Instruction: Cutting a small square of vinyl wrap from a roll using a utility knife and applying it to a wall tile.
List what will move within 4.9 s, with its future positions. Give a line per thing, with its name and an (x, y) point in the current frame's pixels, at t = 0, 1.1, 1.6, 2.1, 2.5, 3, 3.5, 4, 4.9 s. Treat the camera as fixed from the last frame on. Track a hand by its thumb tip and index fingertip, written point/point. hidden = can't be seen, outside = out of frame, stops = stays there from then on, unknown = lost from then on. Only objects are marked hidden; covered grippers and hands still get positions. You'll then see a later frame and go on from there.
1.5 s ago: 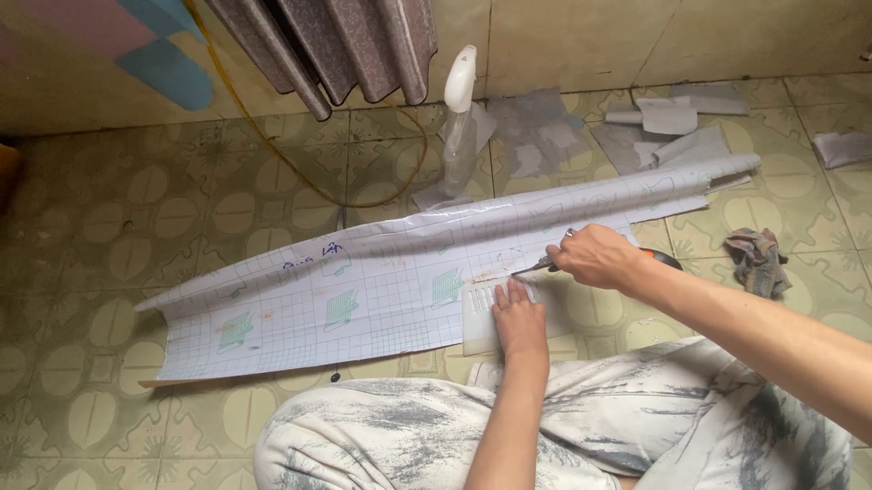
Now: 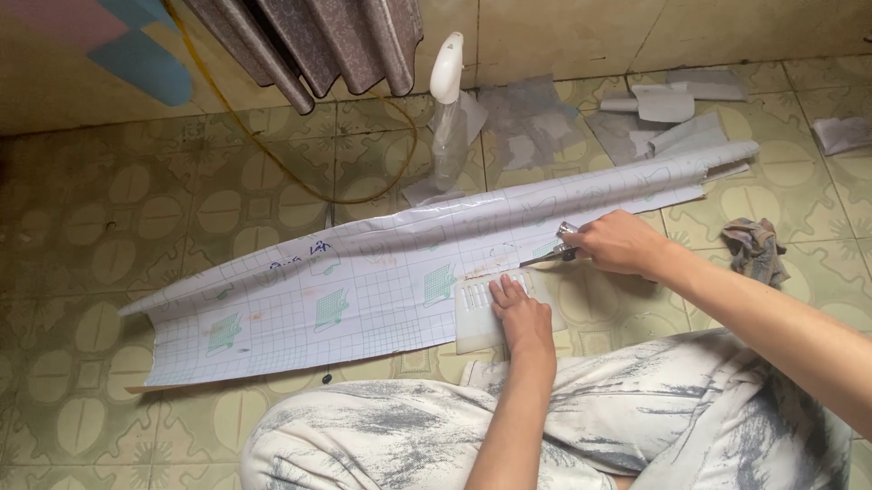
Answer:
utility knife: (552, 255) (539, 260) (548, 258) (537, 262) (543, 258) (533, 261) (539, 260) (550, 259) (548, 259)
right hand: (579, 250)/(572, 243) (564, 260)/(558, 251) (574, 253)/(574, 247) (560, 260)/(560, 254) (564, 254)/(565, 251) (556, 257)/(557, 252) (566, 258)/(566, 251) (577, 255)/(575, 250) (574, 259)/(575, 253)

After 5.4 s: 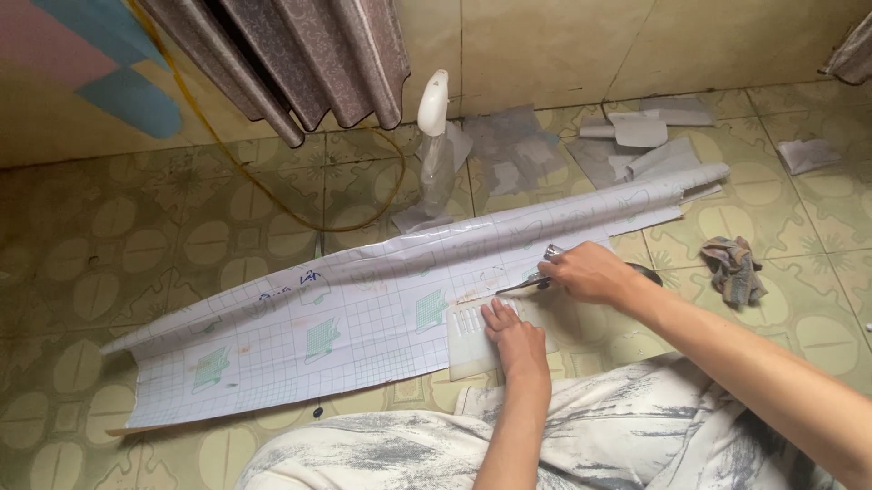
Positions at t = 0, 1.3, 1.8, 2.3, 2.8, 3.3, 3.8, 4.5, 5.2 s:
utility knife: (531, 283) (544, 278) (550, 269) (525, 265) (514, 270) (511, 274) (512, 275) stops
translucent white plastic squeegee: (478, 338) (490, 351) (533, 363) stops
left hand: (520, 330)/(506, 310) (516, 348)/(522, 328) (497, 316)/(463, 302) (488, 308)/(484, 305) (492, 311)/(492, 286) (492, 311)/(492, 286) (502, 307)/(491, 283) (503, 307)/(492, 283) (489, 299)/(511, 281)
right hand: (555, 278)/(552, 271) (567, 283)/(571, 275) (558, 289)/(569, 281) (518, 292)/(526, 287) (508, 298)/(517, 290) (506, 304)/(513, 295) (511, 305)/(515, 297) stops

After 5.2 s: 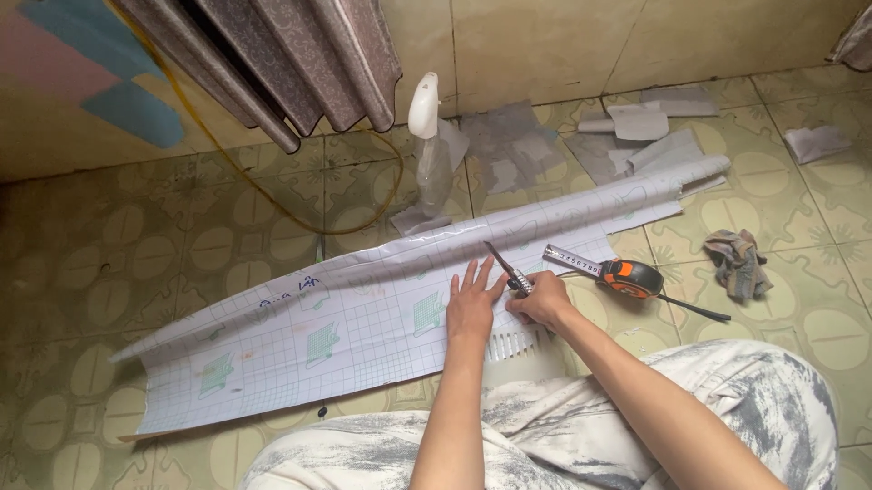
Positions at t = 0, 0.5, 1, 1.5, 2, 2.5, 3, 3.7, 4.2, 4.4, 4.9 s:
utility knife: (515, 275) (526, 277) (542, 271) (534, 267) (523, 273) (528, 272) (530, 273) (529, 272) (530, 272) (531, 271) (523, 277)
translucent white plastic squeegee: (518, 358) (518, 358) (519, 368) (521, 350) (504, 345) (512, 341) (514, 346) (511, 340) (508, 340) (506, 339) (486, 342)
left hand: (487, 296)/(509, 278) (479, 306)/(491, 277) (522, 365)/(502, 322) (505, 320)/(492, 284) (534, 346)/(495, 300) (514, 367)/(467, 296) (503, 370)/(477, 300) (508, 366)/(482, 296) (509, 366)/(485, 294) (504, 365)/(499, 302) (504, 343)/(506, 306)
right hand: (512, 307)/(516, 300) (526, 294)/(535, 284) (540, 295)/(548, 293) (526, 291)/(537, 290) (528, 309)/(533, 287) (531, 310)/(536, 289) (535, 310)/(538, 292) (537, 309)/(538, 294) (536, 309)/(539, 293) (536, 308)/(539, 292) (536, 289)/(542, 295)

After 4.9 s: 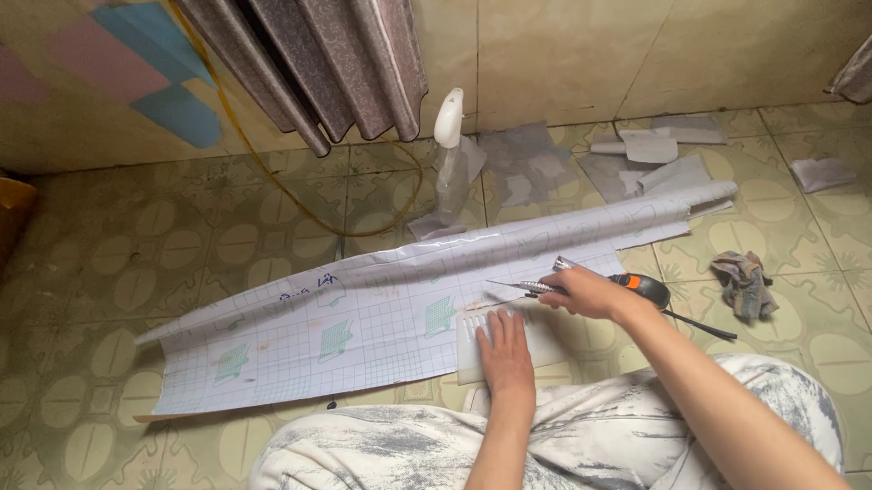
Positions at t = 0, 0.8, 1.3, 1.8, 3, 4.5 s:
translucent white plastic squeegee: (501, 340) (495, 342) (490, 343) (489, 344) (487, 347) (485, 352)
left hand: (513, 352)/(515, 316) (523, 348)/(517, 317) (535, 349)/(517, 320) (527, 349)/(517, 325) stops
right hand: (546, 299)/(552, 306) (551, 297)/(567, 286) (547, 297)/(560, 283) (562, 294)/(575, 280) (551, 297)/(575, 288) (555, 299)/(580, 289)

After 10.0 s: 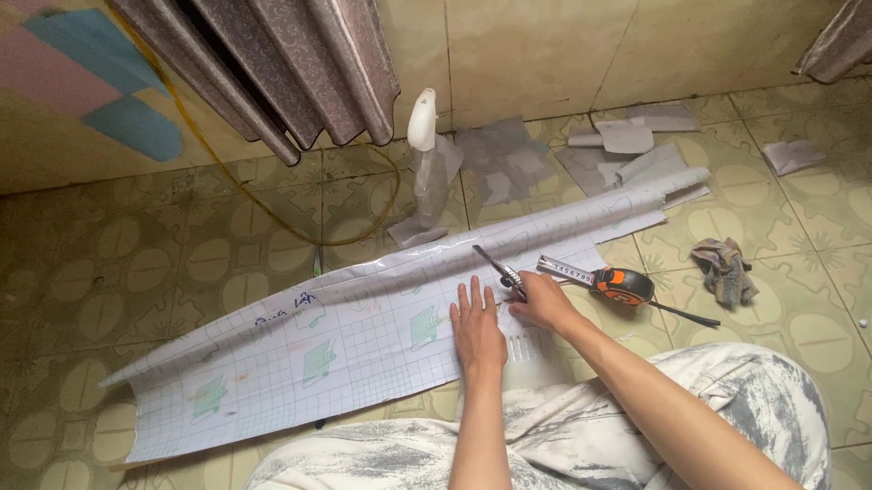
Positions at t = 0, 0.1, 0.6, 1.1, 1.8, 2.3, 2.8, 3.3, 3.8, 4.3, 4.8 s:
utility knife: (510, 276) (510, 279) (535, 281) (536, 305) (526, 310) (560, 309) (560, 309) (560, 309) (560, 309) hidden hidden
small square of grid-backed vinyl: (510, 324) (510, 324) (511, 319) (469, 282) (476, 292) (521, 327) (530, 334) (532, 356) (533, 367) stops
left hand: (494, 319)/(487, 289) (495, 317)/(488, 287) (513, 322)/(507, 310) (440, 287)/(441, 259) (444, 295)/(452, 273) (485, 322)/(494, 294) (508, 314)/(508, 308) (508, 312)/(515, 313) (516, 324)/(525, 326) (516, 330)/(526, 325) (517, 333)/(528, 325)
right hand: (509, 312)/(518, 295) (511, 314)/(520, 298) (527, 311)/(527, 291) (519, 305)/(543, 307) (543, 327)/(529, 290) (575, 280)/(550, 284) (545, 321)/(551, 291) (539, 317)/(535, 307) (527, 324)/(523, 320) stops

